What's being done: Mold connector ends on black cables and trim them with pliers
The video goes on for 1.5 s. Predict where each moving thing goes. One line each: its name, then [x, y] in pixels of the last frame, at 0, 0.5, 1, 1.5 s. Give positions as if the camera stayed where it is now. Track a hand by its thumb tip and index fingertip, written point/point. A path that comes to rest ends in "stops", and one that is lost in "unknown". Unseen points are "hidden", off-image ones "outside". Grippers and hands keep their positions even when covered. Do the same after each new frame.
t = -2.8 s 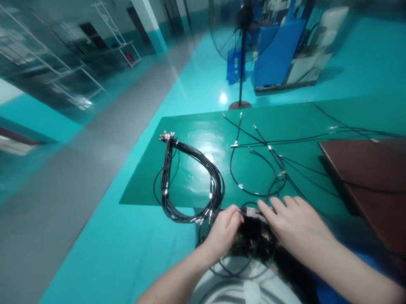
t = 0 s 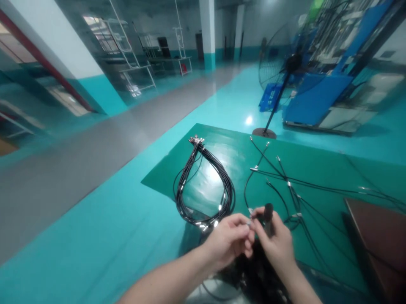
grey-handled pliers: [268, 221] [287, 197] [268, 217] [273, 217]
single black cable with connectors: [244, 274] [268, 249] [260, 251] [256, 261]
left hand: [251, 227]/[251, 227] [255, 219]/[250, 218] [248, 212]/[243, 214] [257, 221]/[249, 221]
right hand: [256, 220]/[257, 211] [273, 195]/[279, 186] [282, 221]/[271, 200] [292, 221]/[273, 199]

